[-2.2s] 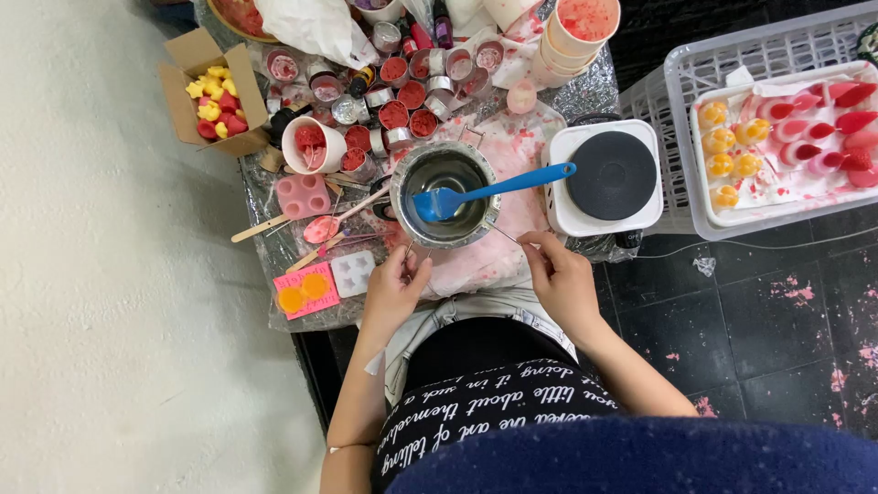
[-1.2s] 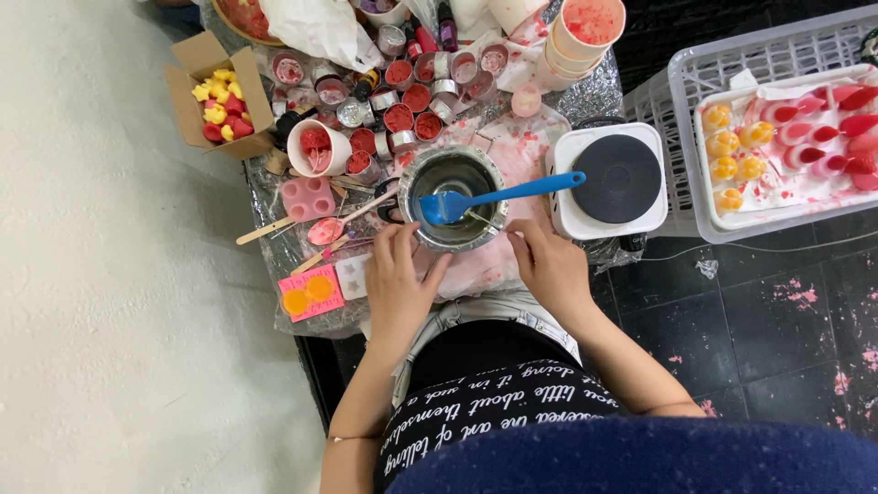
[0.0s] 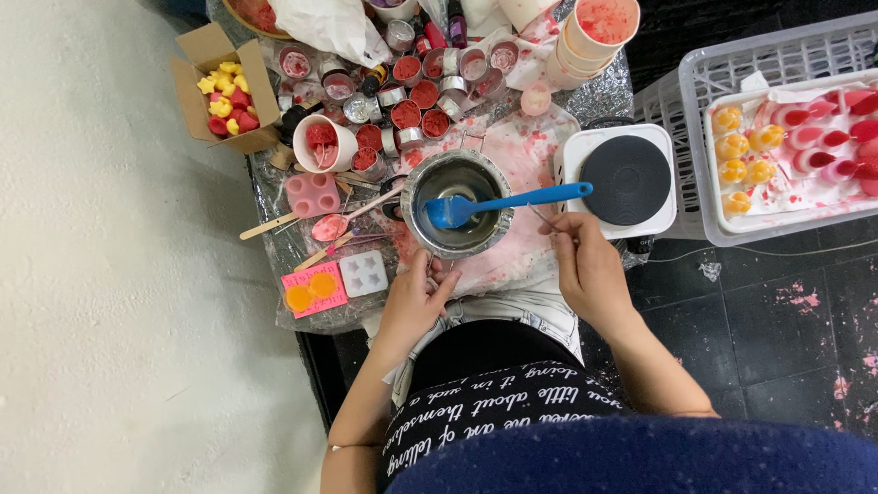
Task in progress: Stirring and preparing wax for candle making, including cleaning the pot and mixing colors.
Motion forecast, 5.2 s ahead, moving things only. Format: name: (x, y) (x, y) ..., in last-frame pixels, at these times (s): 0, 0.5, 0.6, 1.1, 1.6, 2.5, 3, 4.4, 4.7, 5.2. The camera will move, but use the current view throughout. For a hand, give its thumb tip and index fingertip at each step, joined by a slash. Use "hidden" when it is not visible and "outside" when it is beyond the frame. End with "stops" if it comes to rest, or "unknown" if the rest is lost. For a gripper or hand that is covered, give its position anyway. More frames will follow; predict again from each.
steel melting pot with wire handle: (457, 204) (464, 209) (479, 201) (608, 174) (625, 184) (632, 186) (639, 190) (645, 194) (655, 193) (649, 196)
blue silicone spatula: (506, 202) (506, 204) (519, 199) (721, 207) (728, 236) (718, 262) (694, 254) (744, 211) (725, 199) (735, 207)
thin metal carving tool: (547, 222) (617, 242) (633, 247) (727, 274) (747, 292) (715, 333) (701, 305) (791, 263) (741, 267) (760, 286)
left hand: (459, 274)/(442, 255) (460, 277)/(445, 281) (466, 272)/(447, 275) (557, 247)/(526, 244) (575, 255)/(545, 257) (586, 257)/(556, 259) (595, 263)/(564, 268) (583, 254)/(545, 235) (584, 228)/(557, 190) (573, 252)/(557, 229)
right hand: (558, 237)/(560, 226) (531, 200)/(529, 191) (543, 198)/(540, 186) (708, 223)/(719, 221) (735, 236)/(719, 238) (711, 265)/(708, 278) (693, 249)/(677, 260) (779, 210)/(775, 204) (711, 199)/(723, 199) (731, 218)/(729, 213)

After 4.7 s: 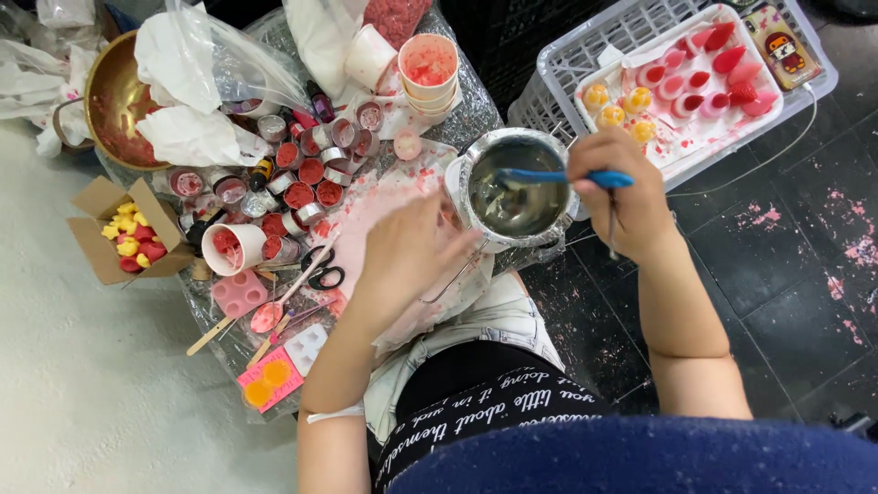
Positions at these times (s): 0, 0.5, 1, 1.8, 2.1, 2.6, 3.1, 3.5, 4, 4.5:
blue silicone spatula: (562, 177) (577, 179) (631, 161) (499, 146) (499, 149) (499, 149) (499, 149) (499, 149) (501, 148) (541, 131)
thin metal carving tool: (612, 226) (636, 237) (700, 200) (570, 157) (531, 144) (519, 169) (564, 191) (549, 191) (373, 200) (363, 221)
left hand: (480, 235)/(447, 209) (485, 257)/(467, 241) (475, 245)/(452, 215) (511, 139)/(497, 136) (497, 141)/(479, 124) (502, 182)/(490, 147) (515, 192)/(515, 188) (520, 197)/(517, 188) (319, 213)/(318, 208) (341, 241)/(331, 234)
right hand: (563, 177)/(574, 171) (586, 186)/(588, 180) (667, 141)/(675, 141) (566, 149)/(574, 110) (553, 161)/(542, 149) (535, 180)/(530, 167) (591, 201)/(591, 191) (572, 197)/(572, 188) (493, 124)/(510, 70) (530, 130)/(537, 106)

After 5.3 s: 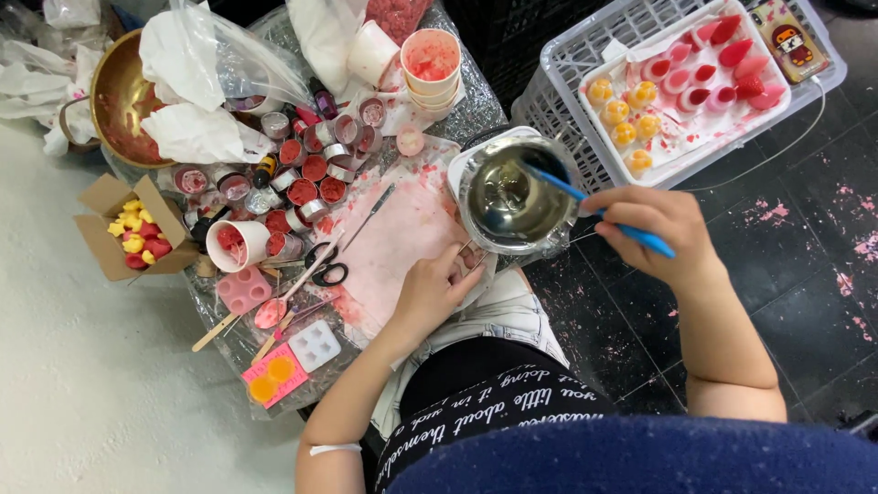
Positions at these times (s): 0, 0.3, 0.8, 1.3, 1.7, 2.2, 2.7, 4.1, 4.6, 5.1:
steel melting pot with wire handle: (517, 193) (515, 189) (519, 186) (519, 183) (517, 180) (516, 176) (518, 172) (525, 178) stops
blue silicone spatula: (595, 204) (571, 243) (578, 226) (540, 246) (578, 189) (568, 181) (604, 175) (588, 148) (564, 142) (591, 159)
left hand: (483, 272)/(466, 271) (482, 267)/(469, 265) (494, 265)/(478, 264) (501, 265)/(484, 261) (490, 259)/(469, 254) (479, 247)/(462, 218) (493, 254)/(469, 223) (479, 257)/(464, 215) (468, 258)/(464, 211) (464, 253)/(462, 211)
right hand: (594, 219)/(608, 209) (571, 244)/(579, 243) (602, 222)/(592, 220) (529, 249)/(539, 245) (601, 195)/(606, 187) (594, 155)/(591, 190) (597, 172)/(615, 151) (584, 143)/(620, 124) (563, 140)/(587, 122) (604, 152)/(600, 154)

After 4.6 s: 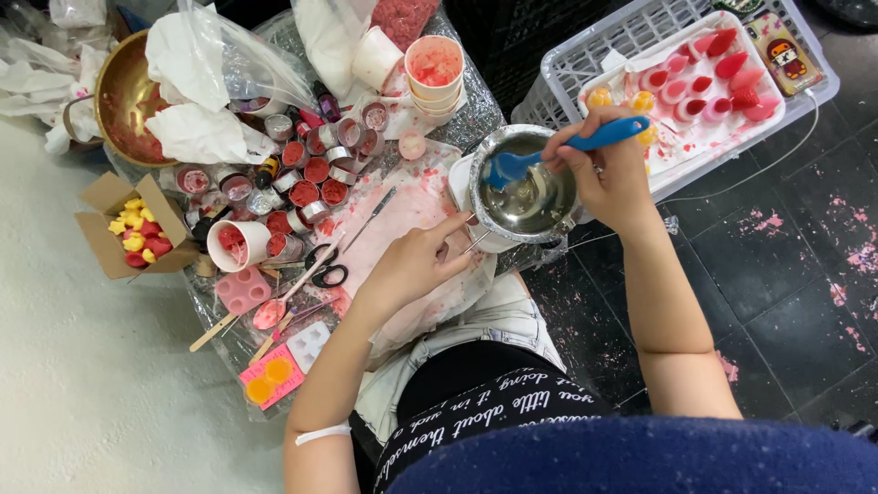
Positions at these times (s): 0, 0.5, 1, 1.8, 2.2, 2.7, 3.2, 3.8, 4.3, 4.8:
blue silicone spatula: (567, 148) (594, 165) (567, 203) (576, 169) (593, 178) (601, 181) (585, 189) (614, 170) (549, 164) (578, 213)
left hand: (470, 261)/(466, 214) (466, 255)/(464, 214) (464, 254)/(463, 211) (468, 241)/(462, 204) (470, 237)/(461, 203) (472, 245)/(460, 212) stops
right hand: (566, 146)/(590, 129) (607, 158)/(602, 160) (587, 181)/(579, 202) (585, 184)/(581, 169) (587, 196)/(590, 177) (611, 183)/(620, 175) (610, 159)/(607, 194) (612, 165)/(636, 146) (557, 165)/(568, 150) (597, 206)/(599, 228)

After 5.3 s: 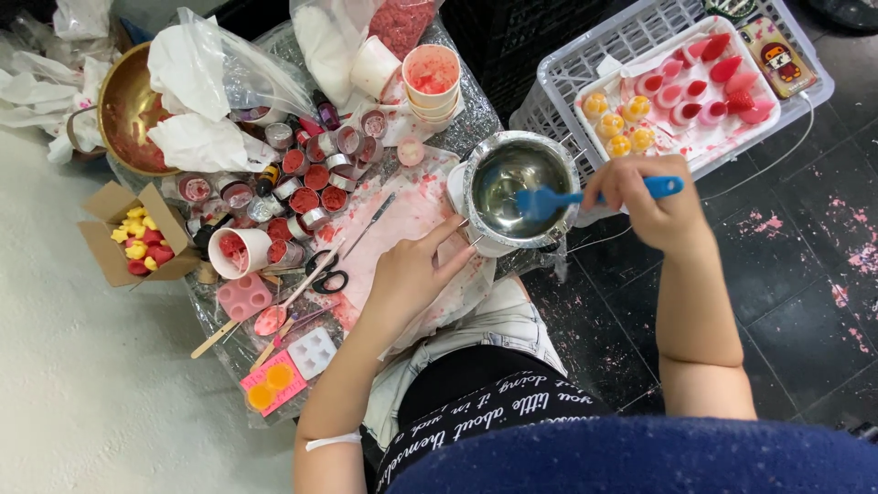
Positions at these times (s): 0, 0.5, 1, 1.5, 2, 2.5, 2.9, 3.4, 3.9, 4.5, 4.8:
blue silicone spatula: (598, 196) (592, 168) (594, 188) (626, 197) (706, 184) (656, 176) (669, 186) (734, 180) (645, 173) (630, 204) (616, 185)
right hand: (618, 169)/(619, 206) (592, 180)/(597, 165) (636, 180)/(618, 187) (677, 187)/(654, 205) (792, 153)/(739, 191) (764, 132)/(711, 157) (742, 151)/(722, 164) (837, 162)/(796, 160) (669, 173)/(684, 170) (651, 184)/(657, 183) (649, 181)/(655, 172)

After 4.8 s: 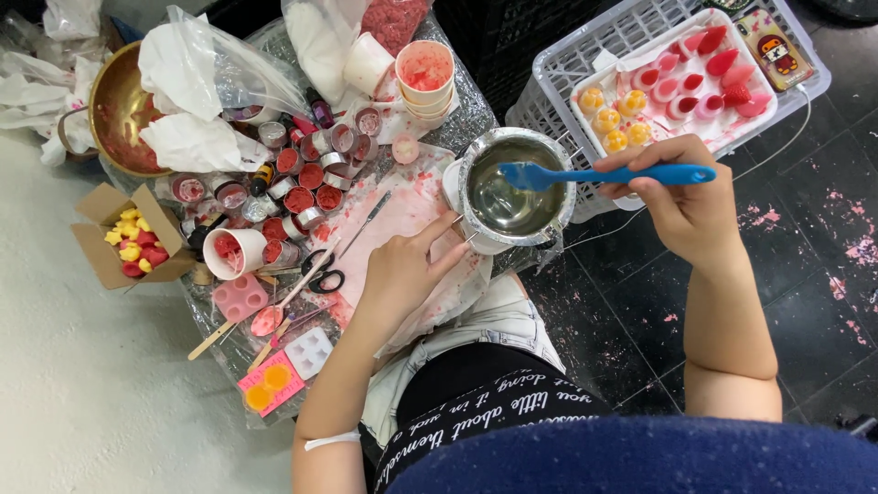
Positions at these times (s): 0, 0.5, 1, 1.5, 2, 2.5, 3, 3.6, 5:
steel melting pot with wire handle: (517, 187) (518, 186) (519, 186) (518, 185) (514, 186) (511, 190) (510, 191) (437, 220) (253, 383)
blue silicone spatula: (605, 176) (592, 175) (583, 193) (604, 170) (596, 172) (561, 192) (594, 196) (508, 196) (280, 334)
left hand: (467, 251)/(453, 216) (468, 251)/(454, 217) (469, 251)/(456, 217) (466, 248)/(452, 214) (462, 249)/(450, 215) (474, 264)/(460, 243) (481, 267)/(462, 264) (424, 306)/(397, 309) (298, 428)/(295, 452)
right hand: (637, 170)/(644, 161) (612, 181)/(615, 173) (608, 185)/(606, 199) (653, 171)/(646, 160) (636, 170)/(635, 167) (598, 195)/(584, 180) (615, 176)/(614, 190) (562, 186)/(549, 185) (302, 317)/(299, 317)

